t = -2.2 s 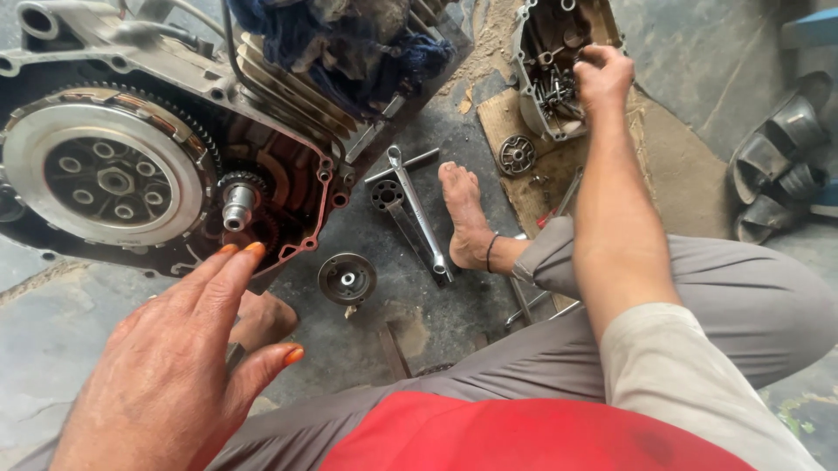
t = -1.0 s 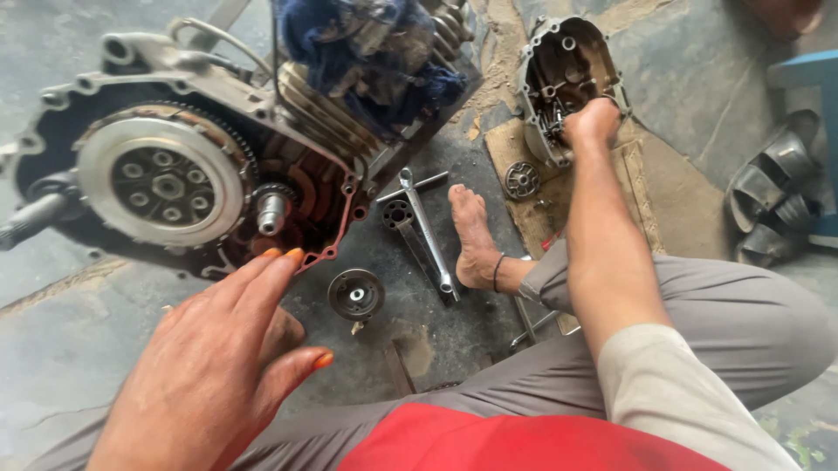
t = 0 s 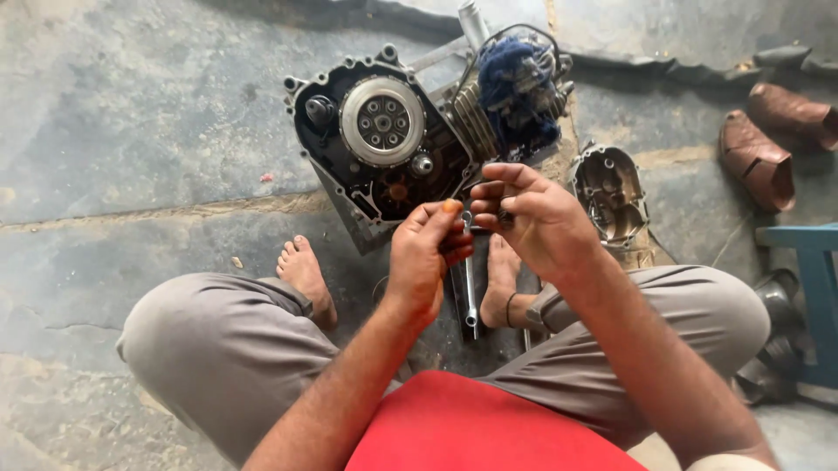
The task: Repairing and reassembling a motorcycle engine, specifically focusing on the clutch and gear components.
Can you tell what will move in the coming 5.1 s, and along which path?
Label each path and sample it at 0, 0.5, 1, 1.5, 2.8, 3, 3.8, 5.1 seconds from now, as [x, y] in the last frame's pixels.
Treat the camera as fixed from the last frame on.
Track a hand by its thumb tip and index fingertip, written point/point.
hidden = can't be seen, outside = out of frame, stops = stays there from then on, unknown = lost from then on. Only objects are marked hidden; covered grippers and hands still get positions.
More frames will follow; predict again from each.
small dark clutch coil spring: [505, 213] [486, 207] [447, 210] [469, 188] [393, 121] [383, 112] stops
small dark clutch coil spring: [505, 216] [484, 213] [443, 215] [427, 224] [367, 189] [385, 192] [375, 100] hidden
small dark clutch coil spring: hidden [480, 222] [452, 229] [429, 235] [364, 201] hidden hidden [360, 115]
left hand: [439, 203]/[454, 210] [477, 223]/[482, 209] [455, 223]/[445, 209] [421, 224]/[440, 210] [357, 186]/[368, 170] [371, 186]/[389, 184] [345, 179]/[360, 168] [288, 195]/[324, 155]
right hand: [508, 194]/[486, 173] [495, 218]/[485, 129] [460, 216]/[451, 183] [472, 193]/[458, 177] [420, 107]/[412, 99] [395, 187]/[376, 172] [386, 102]/[376, 80] [372, 115]/[364, 100]

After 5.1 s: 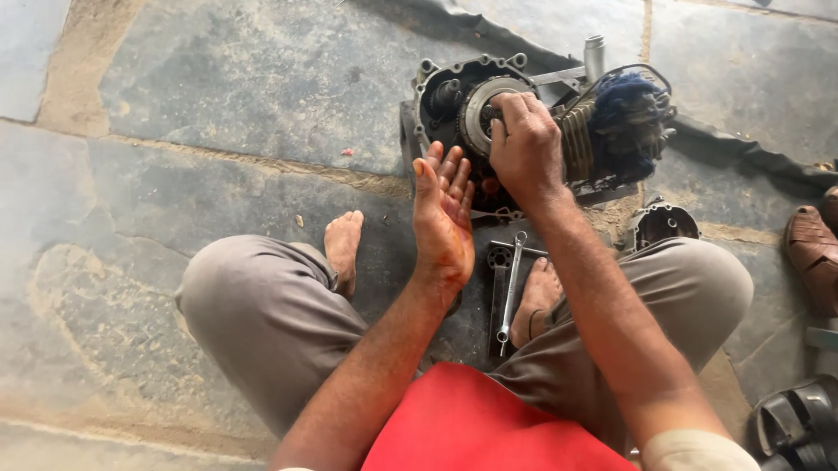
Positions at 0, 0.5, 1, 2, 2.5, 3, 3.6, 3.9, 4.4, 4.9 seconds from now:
small dark clutch coil spring: hidden hidden hidden hidden hidden [696, 299] hidden hidden hidden [617, 233]
left hand: [414, 168]/[438, 144] [408, 165]/[438, 134] [397, 173]/[434, 146] [548, 277]/[538, 258] [560, 321]/[556, 296] [564, 324]/[561, 297] [571, 329]/[565, 301] [568, 328]/[561, 299] [565, 308]/[560, 282] [580, 237]/[577, 213]
right hand: [495, 120]/[495, 105] [501, 116]/[498, 107] outside [649, 298]/[652, 281] [638, 299]/[638, 291] [686, 302]/[697, 297] [635, 289]/[637, 293] [609, 304]/[614, 299] [706, 265]/[705, 262] [621, 240]/[620, 221]

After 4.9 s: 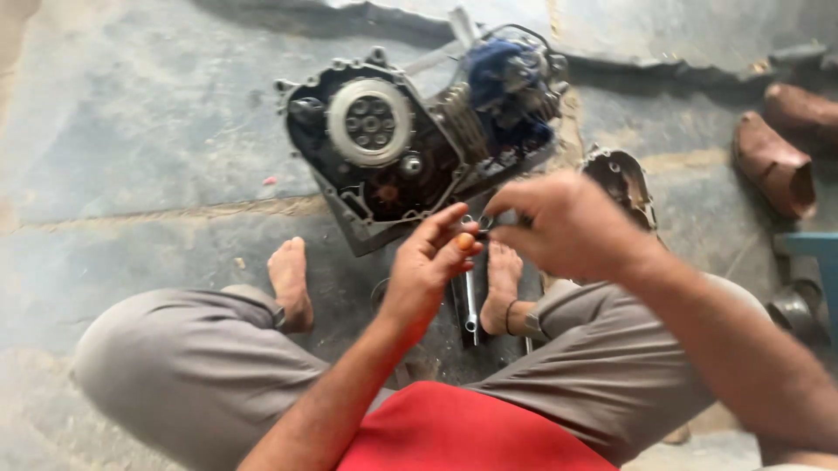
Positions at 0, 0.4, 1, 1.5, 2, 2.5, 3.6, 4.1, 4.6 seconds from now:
small dark clutch coil spring: [482, 232] [455, 223] [422, 213] [389, 222] [392, 169] [382, 118] [349, 112] stops
small dark clutch coil spring: hidden hidden [378, 224] [392, 234] [386, 215] [333, 190] [372, 185] [386, 125] [377, 122]
left hand: [464, 237]/[464, 208] [407, 226]/[417, 212] [359, 214]/[385, 215] [419, 232]/[401, 220] [387, 217]/[389, 218] [322, 189]/[333, 191] [362, 187]/[376, 189] [356, 182]/[372, 181] [332, 181]/[356, 178]
right hand: [500, 233]/[494, 212] [426, 244]/[417, 223] [417, 186]/[411, 183] [393, 199]/[396, 193] [404, 168]/[404, 164] [398, 115]/[390, 103] [383, 194]/[378, 175] [394, 131]/[386, 114] [391, 133]/[374, 123]

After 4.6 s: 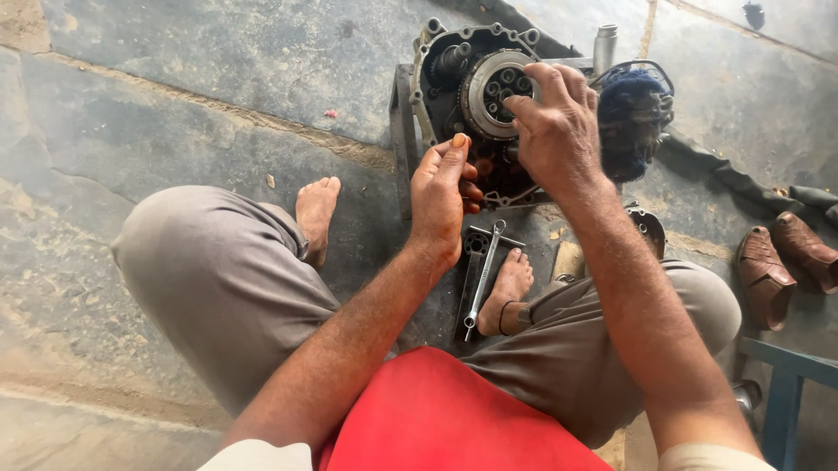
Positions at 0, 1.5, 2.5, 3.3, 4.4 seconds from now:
small dark clutch coil spring: [511, 105] hidden hidden hidden [550, 106]
small dark clutch coil spring: hidden [458, 168] [500, 106] [508, 108] [537, 119]
left hand: [457, 141]/[471, 148] [428, 133]/[463, 129] [429, 128]/[446, 122] [427, 127]/[446, 118] [476, 166]/[475, 159]
right hand: [517, 121]/[509, 104] [491, 146]/[493, 126] [503, 115]/[509, 101] [519, 123]/[503, 108] [783, 220]/[792, 196]

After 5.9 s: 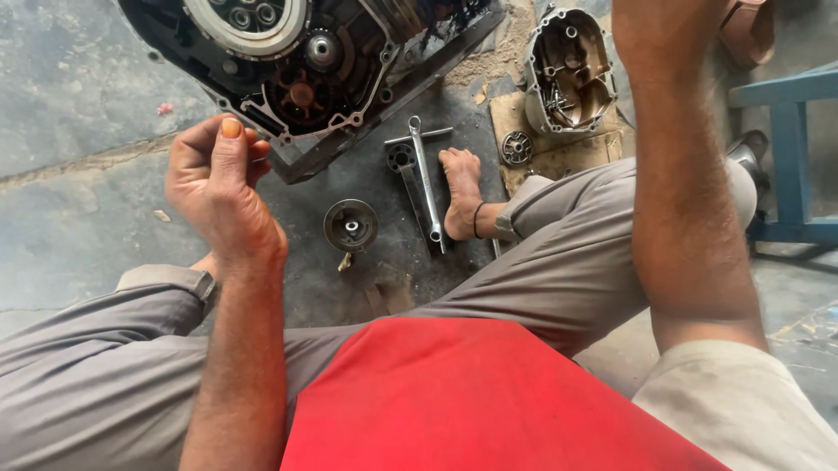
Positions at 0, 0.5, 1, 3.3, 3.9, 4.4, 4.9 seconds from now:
left hand: [229, 124]/[231, 127] [238, 117]/[230, 112] [242, 123]/[234, 113] [226, 133]/[210, 124] [188, 185]/[203, 187] unknown

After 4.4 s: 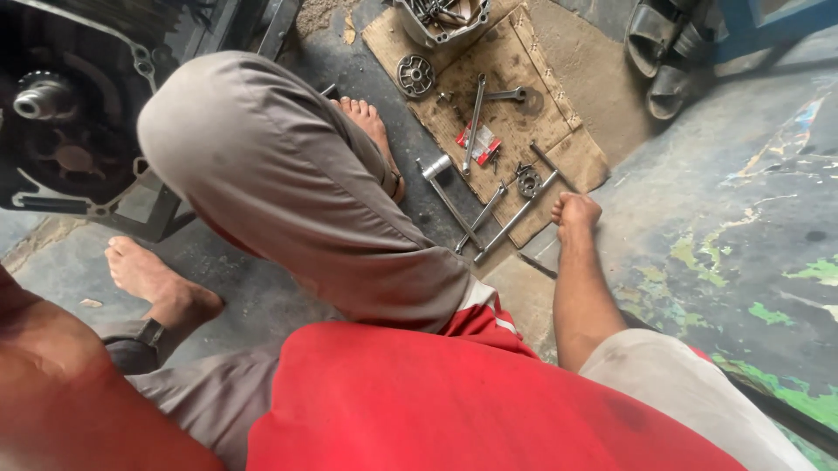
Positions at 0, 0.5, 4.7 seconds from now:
right hand: [562, 192]/[563, 195] [580, 147]/[580, 147] [531, 176]/[543, 163]

